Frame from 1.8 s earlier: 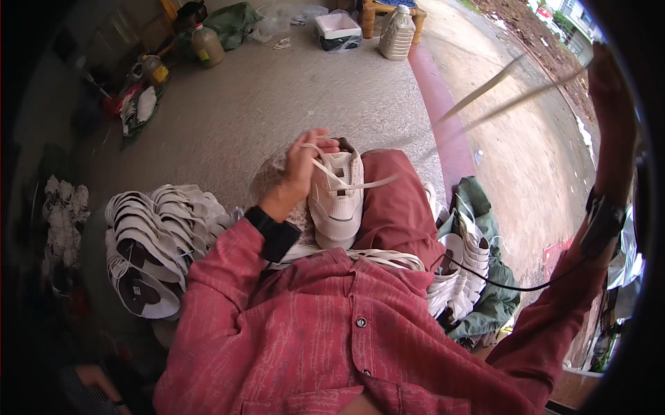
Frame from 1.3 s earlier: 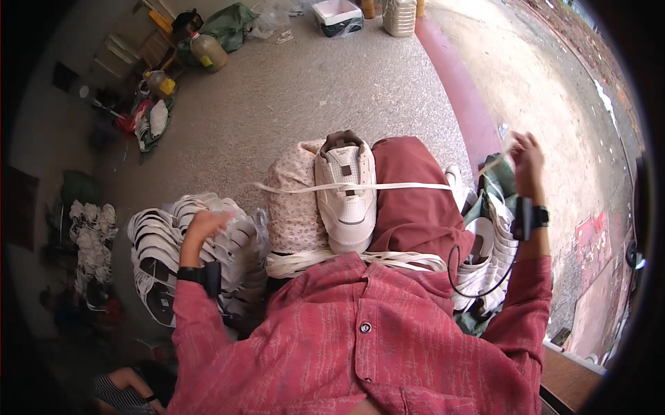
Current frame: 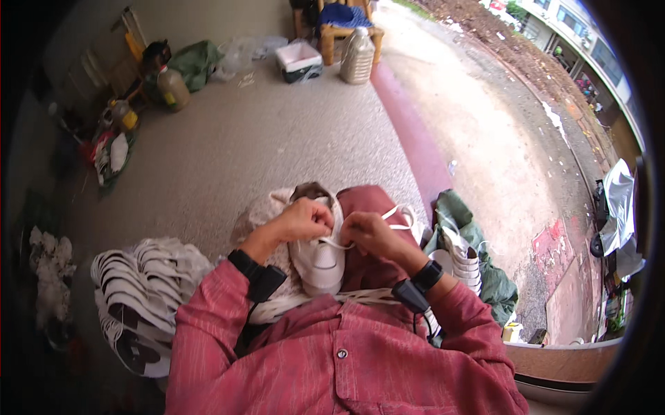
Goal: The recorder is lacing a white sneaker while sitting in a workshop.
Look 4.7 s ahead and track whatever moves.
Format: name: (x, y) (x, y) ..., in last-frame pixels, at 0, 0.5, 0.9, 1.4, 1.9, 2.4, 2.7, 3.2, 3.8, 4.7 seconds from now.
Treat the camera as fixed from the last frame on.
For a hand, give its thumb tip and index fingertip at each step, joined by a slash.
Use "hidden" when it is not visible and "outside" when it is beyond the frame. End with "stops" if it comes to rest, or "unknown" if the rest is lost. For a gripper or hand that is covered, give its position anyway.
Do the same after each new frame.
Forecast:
flat white shoelace: (335, 244) (331, 239) (334, 231) (337, 240) (322, 232) (307, 236) (315, 235) (318, 231) (326, 234) (292, 228)
left hand: (327, 233)/(329, 229) (326, 232)/(329, 227) (325, 232)/(328, 227) (326, 233)/(330, 227) (292, 185)/(291, 183) (240, 178)/(233, 178) (290, 224)/(279, 226) (282, 230)/(275, 227) (320, 224)/(317, 213) (232, 219)/(246, 215)
right hand: (345, 232)/(344, 234) (341, 226)/(342, 232) (339, 228)/(338, 216) (339, 231)/(337, 218) (339, 228)/(343, 216) (344, 219)/(346, 215) (350, 248)/(354, 248) (363, 224)/(348, 213) (348, 233)/(345, 229) (322, 217)/(326, 211)

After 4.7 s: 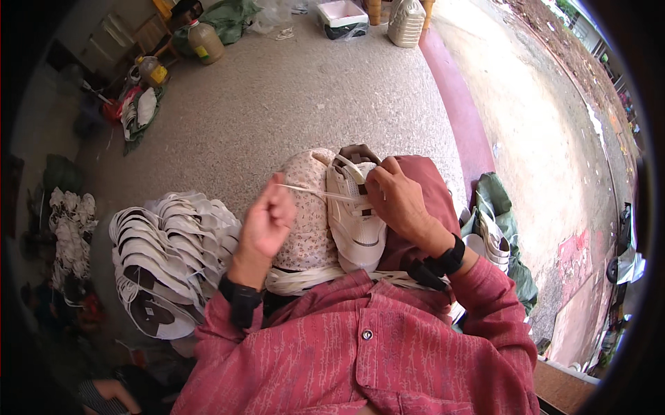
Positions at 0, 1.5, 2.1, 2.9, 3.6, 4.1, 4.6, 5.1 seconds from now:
flat white shoelace: (332, 195) (313, 203) (351, 208) (353, 215) (352, 188) (374, 199) (385, 190) (411, 183)
left hand: (266, 180)/(282, 177) (181, 164)/(189, 160) (344, 208)/(338, 211) (339, 212)/(347, 191) (344, 207)/(341, 193) (360, 211)/(352, 204) (353, 218)/(347, 211) (382, 210)/(387, 198)
right hand: (367, 187)/(372, 180) (371, 202)/(372, 198) (363, 208)/(363, 204) (354, 221)/(363, 212) (368, 184)/(361, 179) (403, 132)/(391, 141) (503, 115)/(502, 119) (550, 131)/(543, 124)

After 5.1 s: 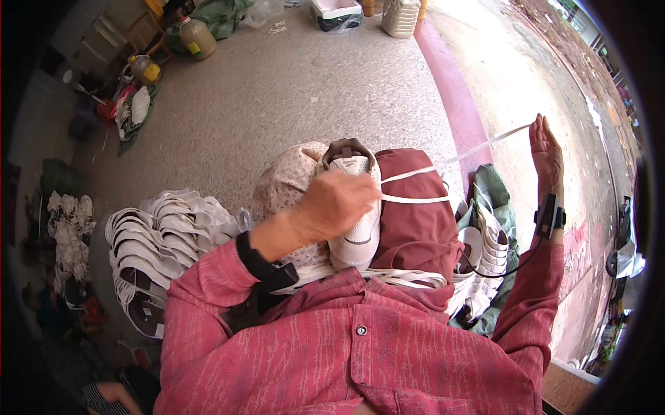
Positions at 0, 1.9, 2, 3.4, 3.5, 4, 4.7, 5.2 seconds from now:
flat white shoelace: (405, 178) (335, 196) (335, 196) (337, 199) (337, 199) (338, 202) (372, 193) (382, 191)
left hand: (374, 208)/(378, 195) (163, 205)/(170, 202) (161, 205)/(169, 201) (326, 199)/(323, 197) (326, 199)/(323, 197) (335, 195)/(333, 171) (345, 204)/(340, 195) (338, 208)/(335, 202)
right hand: (549, 125)/(543, 118) (390, 194)/(389, 192) (390, 194)/(389, 192) (352, 194)/(347, 189) (351, 194)/(346, 188) (350, 193)/(347, 190) (383, 142)/(377, 145) (501, 68)/(495, 61)

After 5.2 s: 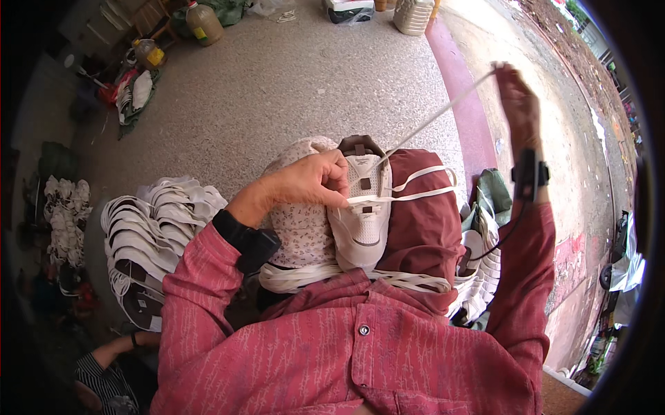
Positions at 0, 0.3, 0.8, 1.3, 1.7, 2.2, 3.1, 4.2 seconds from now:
flat white shoelace: (390, 191) (384, 191) (381, 194) (380, 196) (380, 197) (327, 171) (358, 181) (385, 185)
left hand: (344, 208)/(341, 201) (340, 204)/(339, 198) (359, 183)/(353, 177) (373, 190)/(375, 185) (378, 186)/(371, 183) (148, 121)/(144, 120) (350, 194)/(349, 166) (364, 173)/(356, 183)
right hand: (513, 73)/(508, 65) (465, 97)/(458, 89) (395, 187)/(379, 163) (392, 195)/(382, 172) (382, 190)/(382, 171) (379, 163)/(375, 164) (376, 147)/(372, 143) (541, 165)/(534, 169)

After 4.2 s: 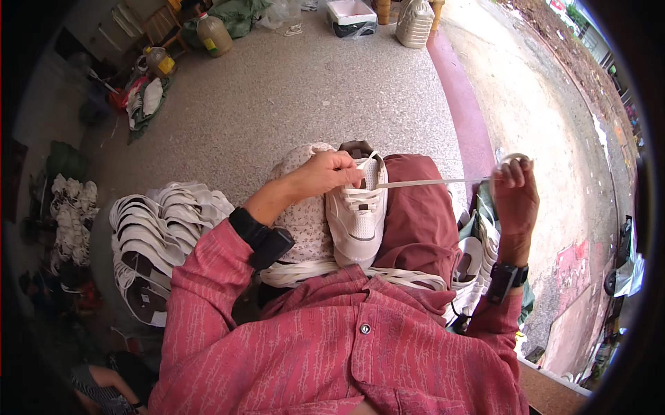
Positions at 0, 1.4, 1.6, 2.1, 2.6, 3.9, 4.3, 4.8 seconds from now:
flat white shoelace: (382, 186) (354, 190) (354, 190) (354, 191) (353, 191) (312, 200) (302, 194) (302, 196)
left hand: (363, 175)/(356, 185) (364, 173)/(356, 162) (363, 164)/(362, 160) (364, 158)/(369, 158) (363, 157)/(368, 155) (209, 152)/(217, 148) (148, 208)/(156, 197) (143, 217)/(149, 209)
right hand: (532, 164)/(526, 168) (381, 189)/(380, 186) (384, 191)/(383, 188) (373, 182)/(371, 182) (374, 183)/(373, 176) (360, 145)/(357, 137) (357, 185)/(345, 150) (348, 180)/(343, 175)

